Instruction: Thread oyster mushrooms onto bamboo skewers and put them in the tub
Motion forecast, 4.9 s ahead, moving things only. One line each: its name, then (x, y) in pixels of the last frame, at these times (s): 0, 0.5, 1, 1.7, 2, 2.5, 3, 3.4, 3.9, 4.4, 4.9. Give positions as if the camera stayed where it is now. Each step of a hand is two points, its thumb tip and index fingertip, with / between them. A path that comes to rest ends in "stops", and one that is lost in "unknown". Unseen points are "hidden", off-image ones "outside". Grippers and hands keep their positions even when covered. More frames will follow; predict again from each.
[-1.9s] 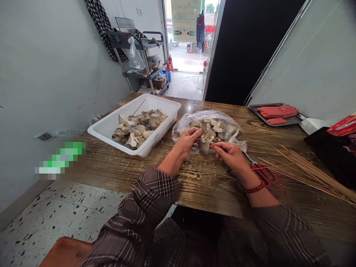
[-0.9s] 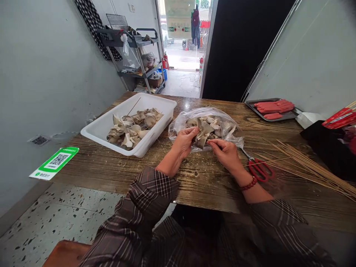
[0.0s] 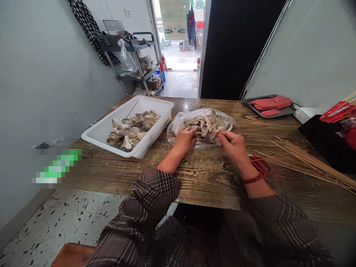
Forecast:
bamboo skewer with oyster mushrooms: (211, 128) (209, 129) (208, 129) (206, 133) (204, 135) (204, 135) (204, 135) (205, 135) (203, 136) (208, 130) (206, 132)
oyster mushroom piece: hidden hidden (187, 127) (187, 129) (184, 130) (185, 130) (186, 131) (188, 132) (194, 132) (191, 130) (197, 129)
left hand: (195, 139)/(199, 133) (197, 140)/(200, 136) (189, 126)/(188, 124) (187, 123)/(189, 123) (187, 124)/(186, 125) (188, 125)/(187, 127) (190, 124)/(187, 127) (192, 125)/(189, 128) (198, 131)/(195, 133) (188, 122)/(189, 126) (206, 136)/(200, 122)
right hand: (218, 134)/(215, 138) (216, 136)/(213, 139) (216, 137)/(213, 140) (212, 141)/(210, 142) (211, 142)/(209, 145) (211, 143)/(208, 146) (211, 143)/(208, 145) (211, 143)/(209, 147) (209, 142)/(207, 146) (216, 137)/(214, 140) (211, 139)/(210, 142)

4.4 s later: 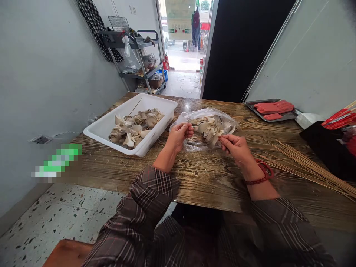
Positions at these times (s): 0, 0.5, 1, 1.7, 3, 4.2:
bamboo skewer with oyster mushrooms: (211, 131) (210, 132) (209, 132) (208, 134) (211, 132) (206, 138)
left hand: (191, 122)/(192, 126) (209, 137)/(204, 123) (210, 136)/(203, 121) (205, 130)/(205, 126) (193, 125)/(192, 125) (195, 126)/(191, 126)
right hand: (219, 138)/(217, 142) (214, 140)/(212, 143) (215, 140)/(213, 142) (215, 140)/(213, 143) (219, 138)/(216, 142) (214, 144)/(212, 147)

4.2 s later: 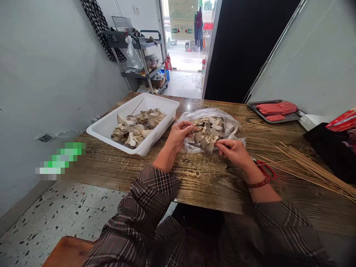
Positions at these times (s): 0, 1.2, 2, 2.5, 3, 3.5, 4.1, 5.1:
bamboo skewer with oyster mushrooms: (208, 138) (206, 138) (217, 128) (221, 126) (218, 128) (212, 132) (208, 136) (207, 137)
left hand: (197, 126)/(193, 127) (199, 126)/(199, 128) (194, 126)/(195, 127) (191, 136)/(194, 139) (196, 129)/(194, 128) (197, 127)/(196, 125) (193, 122)/(190, 122) (197, 127)/(190, 124)
right hand: (215, 144)/(213, 148) (214, 144)/(213, 148) (227, 136)/(224, 136) (230, 134)/(226, 134) (228, 135)/(225, 135) (221, 140)/(218, 141) (217, 145)/(214, 145) (217, 145)/(214, 146)

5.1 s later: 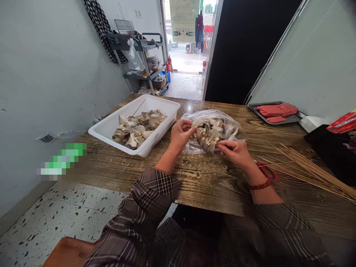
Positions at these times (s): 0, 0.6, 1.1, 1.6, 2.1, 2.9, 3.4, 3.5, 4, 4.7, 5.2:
bamboo skewer with oyster mushrooms: (207, 138) (208, 138) (207, 139) (207, 139) (206, 138) (205, 138) (202, 137) (203, 137) (205, 137) (212, 133) (215, 130)
left hand: (198, 129)/(191, 125) (193, 130)/(194, 128) (193, 130)/(196, 131) (197, 132)/(200, 131) (202, 127)/(202, 130) (202, 128)/(202, 132) (199, 127)/(199, 130) (199, 127)/(199, 131) (202, 129)/(201, 132) (196, 123)/(198, 125) (191, 125)/(192, 126)
right hand: (218, 146)/(214, 147) (217, 146)/(214, 147) (216, 146)/(213, 149) (216, 145)/(214, 149) (214, 145)/(212, 149) (212, 145)/(211, 149) (213, 146)/(210, 145) (214, 146)/(210, 144) (215, 146)/(210, 145) (220, 141)/(217, 143) (226, 140)/(221, 140)

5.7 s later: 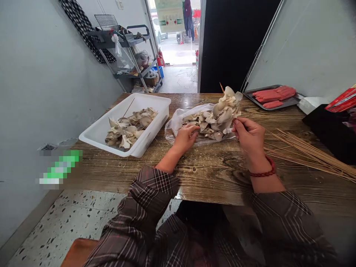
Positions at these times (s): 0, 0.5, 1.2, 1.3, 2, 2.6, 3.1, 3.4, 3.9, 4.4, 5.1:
bamboo skewer with oyster mushrooms: (227, 109) (223, 112) (211, 120) (211, 119) (211, 121) (212, 120) (207, 124) (203, 127) (232, 110) (223, 114) (223, 113)
left hand: (198, 134)/(203, 130) (196, 128)/(196, 124) (187, 125)/(180, 124) (186, 124)/(179, 124) (190, 126)/(189, 121) (185, 134)/(187, 121) (185, 126)/(184, 115) (185, 124)/(184, 113) (188, 130)/(189, 121) (205, 136)/(207, 132) (192, 126)/(192, 127)
right hand: (234, 121)/(230, 121) (231, 122)/(227, 121) (221, 128)/(219, 129) (222, 128)/(219, 128) (222, 129)/(218, 129) (222, 129)/(218, 128) (218, 132)/(215, 133) (213, 137)/(211, 138) (238, 120)/(236, 122) (232, 121)/(229, 122) (232, 121)/(228, 122)

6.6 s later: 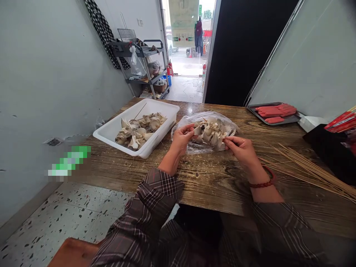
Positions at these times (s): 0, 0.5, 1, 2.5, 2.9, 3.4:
bamboo skewer with oyster mushrooms: (212, 133) (211, 135) (210, 135) (207, 137) stops
left hand: (197, 132)/(195, 127) (196, 132)/(193, 130) (194, 131)/(189, 125) (193, 126)/(189, 126) (194, 127)/(188, 126) (196, 129)/(190, 129)
right hand: (223, 140)/(221, 141) (222, 142)/(219, 143) (221, 142)/(219, 143) (219, 145)/(217, 146) stops

